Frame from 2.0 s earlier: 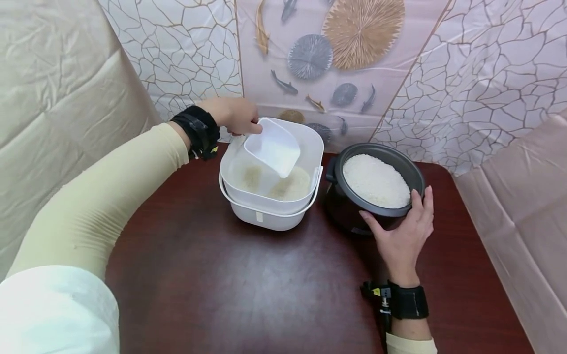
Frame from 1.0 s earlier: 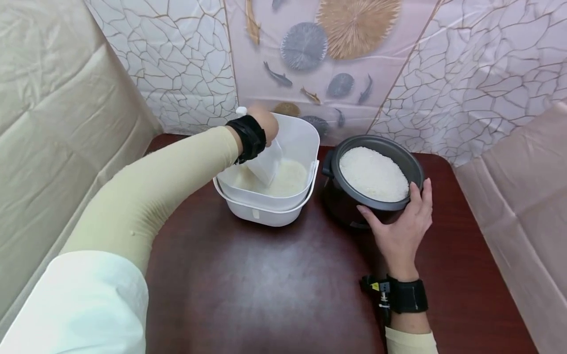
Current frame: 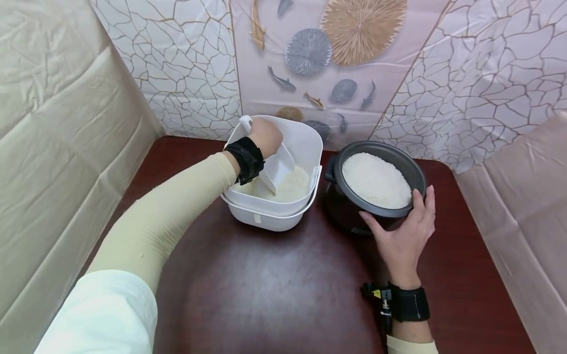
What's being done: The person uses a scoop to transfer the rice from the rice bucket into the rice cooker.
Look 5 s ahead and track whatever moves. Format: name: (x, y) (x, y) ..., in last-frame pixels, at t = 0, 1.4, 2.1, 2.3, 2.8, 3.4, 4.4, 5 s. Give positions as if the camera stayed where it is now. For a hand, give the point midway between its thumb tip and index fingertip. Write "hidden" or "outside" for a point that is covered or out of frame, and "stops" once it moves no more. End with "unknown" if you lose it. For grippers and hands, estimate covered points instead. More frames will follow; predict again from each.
white plastic rice scoop: (276, 166) (279, 171) (280, 167) (278, 165) (274, 156) (270, 155) (288, 133) (327, 126)
left hand: (275, 145) (277, 151) (279, 144) (278, 142) (272, 136) (267, 135) (278, 115) (314, 109)

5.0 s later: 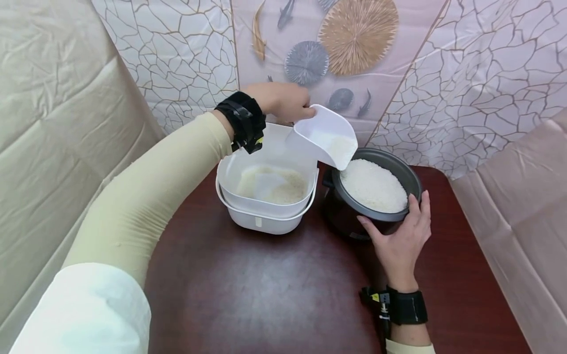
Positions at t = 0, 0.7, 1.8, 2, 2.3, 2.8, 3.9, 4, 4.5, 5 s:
white plastic rice scoop: (324, 133) (355, 141) (367, 154) (370, 154) (367, 152) (356, 147) (289, 138) (284, 140) (270, 153) (268, 165)
left hand: (311, 116) (354, 119) (381, 126) (384, 126) (380, 123) (356, 122) (273, 124) (269, 126) (266, 139) (273, 151)

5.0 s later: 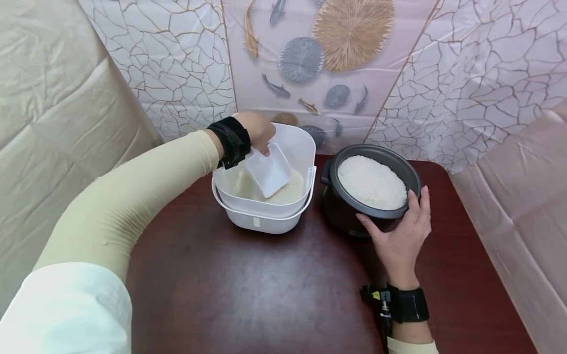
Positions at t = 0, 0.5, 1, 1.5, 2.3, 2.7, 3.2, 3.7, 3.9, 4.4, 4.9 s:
white plastic rice scoop: (265, 165) (265, 171) (265, 174) (268, 179) (271, 181) (275, 177) (273, 170) (264, 163) (263, 159) (264, 156) (279, 142)
left hand: (269, 151) (270, 157) (271, 160) (269, 167) (271, 166) (275, 160) (273, 150) (262, 142) (258, 138) (256, 135) (268, 121)

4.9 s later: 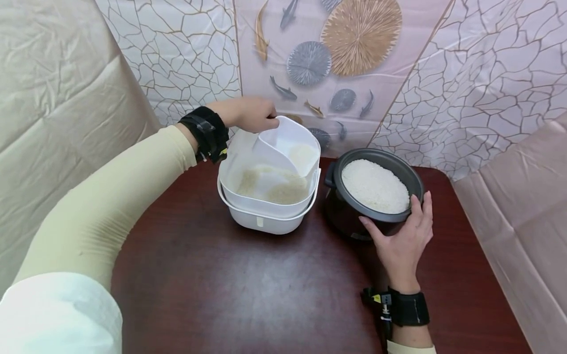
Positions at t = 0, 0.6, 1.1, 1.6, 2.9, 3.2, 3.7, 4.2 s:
white plastic rice scoop: (286, 144) (327, 132) (349, 139) (358, 144) (364, 142) (366, 141) (356, 138) (322, 132)
left hand: (276, 123) (314, 116) (343, 118) (360, 118) (372, 115) (372, 115) (351, 112) (308, 115)

